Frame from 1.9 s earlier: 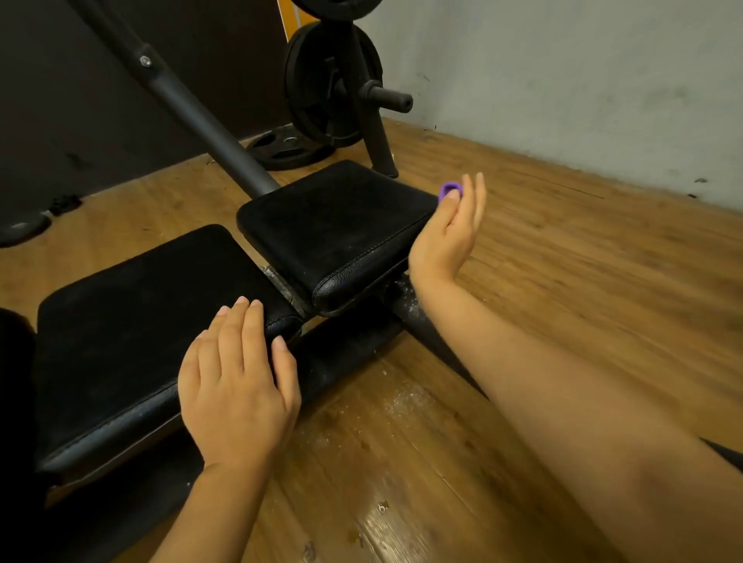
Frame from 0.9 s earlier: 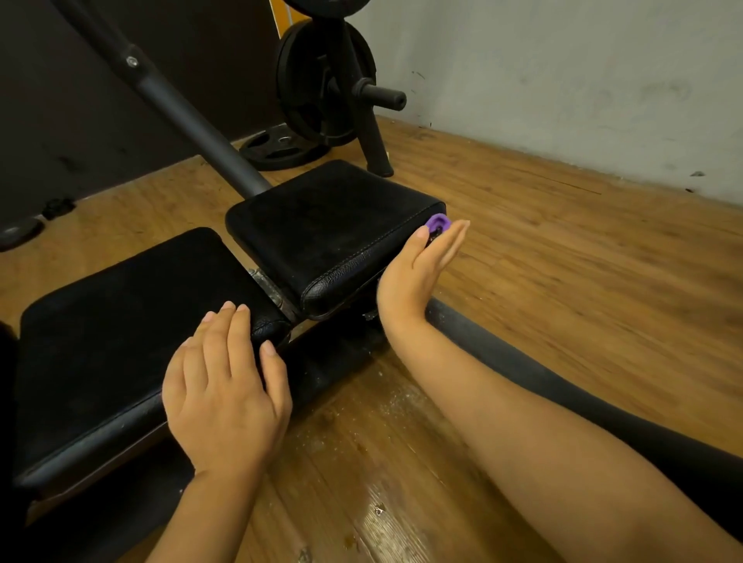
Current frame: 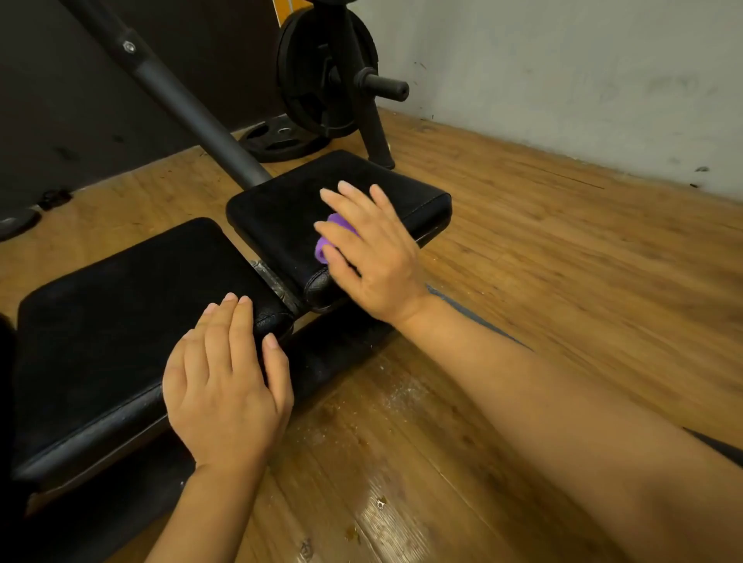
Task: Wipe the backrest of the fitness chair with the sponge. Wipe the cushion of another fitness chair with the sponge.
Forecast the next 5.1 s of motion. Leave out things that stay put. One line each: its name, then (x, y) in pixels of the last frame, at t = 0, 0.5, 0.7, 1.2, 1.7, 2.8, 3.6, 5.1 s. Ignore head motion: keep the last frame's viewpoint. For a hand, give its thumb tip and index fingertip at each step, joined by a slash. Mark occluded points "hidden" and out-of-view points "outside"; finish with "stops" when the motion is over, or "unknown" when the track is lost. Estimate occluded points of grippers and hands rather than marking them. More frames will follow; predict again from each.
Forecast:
purple and black sponge: (332, 239) (316, 262) (282, 264) (283, 340) outside hidden hidden hidden
left hand: (261, 333)/(232, 300) (262, 332)/(233, 300) (264, 341)/(238, 299) (191, 411)/(168, 366) outside unknown
right hand: (332, 233)/(327, 218) (325, 247)/(316, 238) (277, 286)/(272, 278) (268, 323)/(264, 317) outside unknown

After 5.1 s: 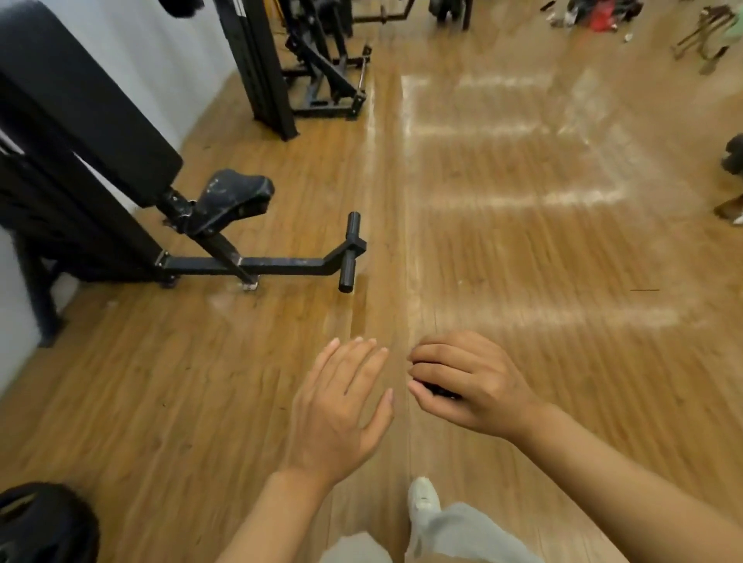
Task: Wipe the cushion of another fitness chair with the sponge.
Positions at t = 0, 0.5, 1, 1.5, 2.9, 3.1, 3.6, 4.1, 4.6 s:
purple and black sponge: (439, 389) (344, 246) (287, 165) (273, 118) (192, 154) (187, 170) (191, 223) stops
left hand: (385, 386)/(379, 348) (298, 257)/(289, 240) (249, 186)/(239, 177) (247, 137)/(234, 131) (183, 169)/(174, 176) (183, 183)/(173, 189) (196, 219)/(190, 228) (200, 227)/(192, 234) (202, 229)/(193, 235)
right hand: (408, 373)/(415, 369) (322, 240)/(327, 241) (268, 161)/(271, 165) (256, 116)/(259, 120) (180, 155)/(184, 159) (177, 171)/(181, 175) (192, 225)/(189, 223) (195, 218)/(179, 223) (189, 224)/(185, 230)

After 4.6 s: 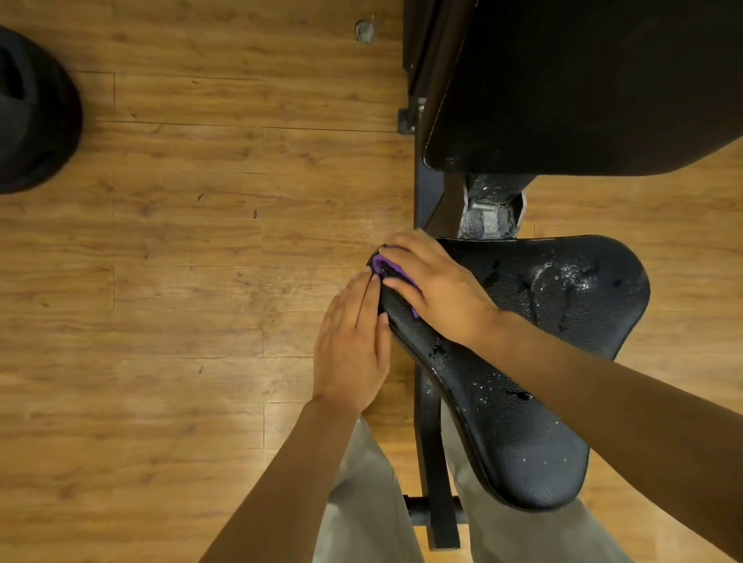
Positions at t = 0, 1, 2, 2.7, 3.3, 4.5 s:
purple and black sponge: (392, 273) (385, 287) (396, 290) (424, 314) (423, 281) (465, 299)
left hand: (380, 312)/(371, 278) (386, 324)/(356, 269) (388, 323)/(368, 273) (395, 304)/(384, 269) (395, 297)/(385, 268) (414, 297)/(402, 262)
right hand: (390, 276)/(388, 254) (394, 314)/(377, 290) (394, 308)/(397, 269) (407, 339)/(414, 283) (430, 296)/(421, 253) (470, 314)/(466, 279)

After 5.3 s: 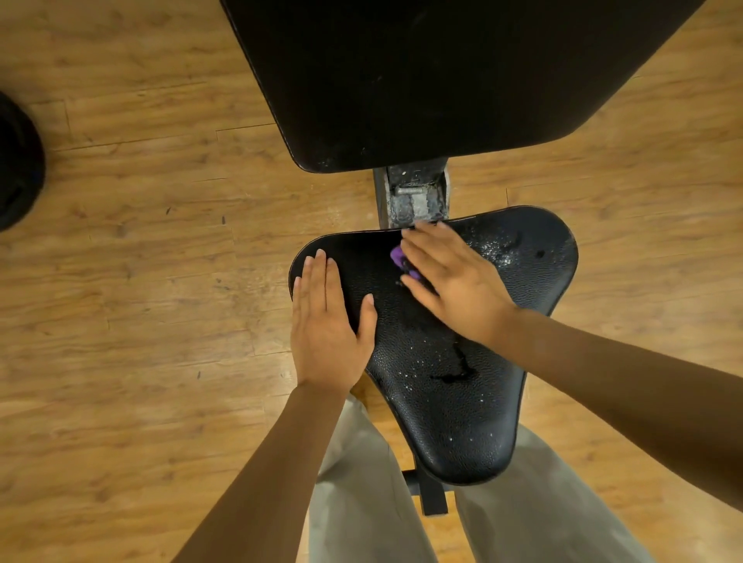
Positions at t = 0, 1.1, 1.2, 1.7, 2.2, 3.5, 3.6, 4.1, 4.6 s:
purple and black sponge: (405, 260) (465, 248) (468, 257) (455, 224) (467, 232) (514, 256) (514, 226) (542, 285) (538, 226)
left hand: (363, 292)/(327, 261) (364, 290)/(345, 261) (363, 289)/(344, 260) (364, 287)/(346, 260) (379, 286)/(346, 260) (383, 278)/(365, 255) (381, 279)/(363, 256) (398, 280)/(368, 254) (410, 281)/(369, 253)
right hand: (408, 271)/(412, 238) (441, 282)/(442, 254) (442, 297)/(444, 266) (454, 233)/(463, 202) (475, 238)/(470, 215) (521, 264)/(510, 238) (523, 232)/(517, 210) (543, 302)/(539, 269) (543, 235)/(545, 211)

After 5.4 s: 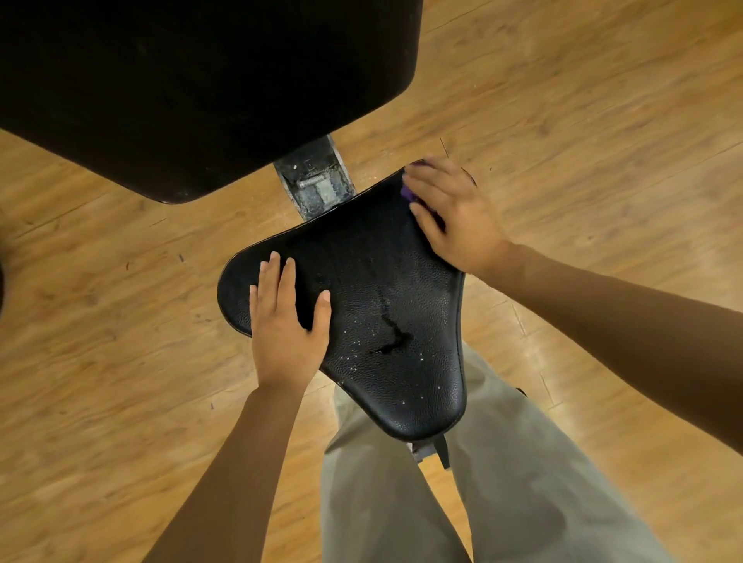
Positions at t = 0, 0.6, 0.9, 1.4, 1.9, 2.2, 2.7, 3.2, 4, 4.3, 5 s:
purple and black sponge: (411, 193) (401, 204) (397, 301) (402, 220) (424, 341) (421, 285) (434, 386) (416, 293) (406, 375) (375, 277) (365, 331)
left hand: (321, 289)/(287, 258) (317, 292)/(287, 257) (316, 291)/(287, 257) (319, 304)/(291, 268) (331, 316)/(293, 269) (334, 318)/(292, 268) (334, 322)/(299, 276) (333, 320)/(298, 276) (326, 318)/(296, 277) (322, 319)/(295, 280) (301, 329)/(275, 294)
right hand: (415, 201)/(409, 179) (407, 209)/(397, 189) (407, 310)/(389, 289) (406, 225)/(398, 206) (426, 359)/(412, 336) (423, 294)/(417, 268) (427, 409)/(426, 373) (415, 306)/(420, 275) (411, 379)/(392, 352) (379, 287)/(373, 259) (376, 349)/(354, 331)

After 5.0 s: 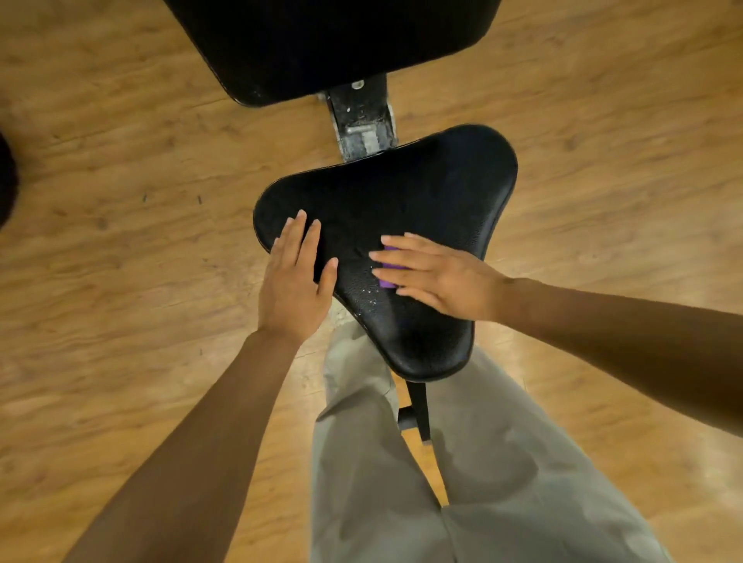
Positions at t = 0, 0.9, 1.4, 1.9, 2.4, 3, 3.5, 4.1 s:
purple and black sponge: (390, 269) (361, 290) (366, 303) (315, 262) (390, 328) (381, 319) (391, 295) (397, 312)
left hand: (329, 258)/(310, 222) (307, 260)/(286, 227) (299, 266)/(285, 230) (299, 269)/(285, 232) (305, 269)/(287, 229) (305, 273)/(284, 230) (305, 276)/(284, 235) (287, 275)/(284, 232)
right hand: (398, 286)/(378, 269) (372, 300)/(349, 288) (377, 331)/(355, 322) (327, 276)/(313, 264) (386, 361)/(371, 341) (380, 337)/(380, 309) (377, 305)/(394, 285) (379, 315)/(401, 300)

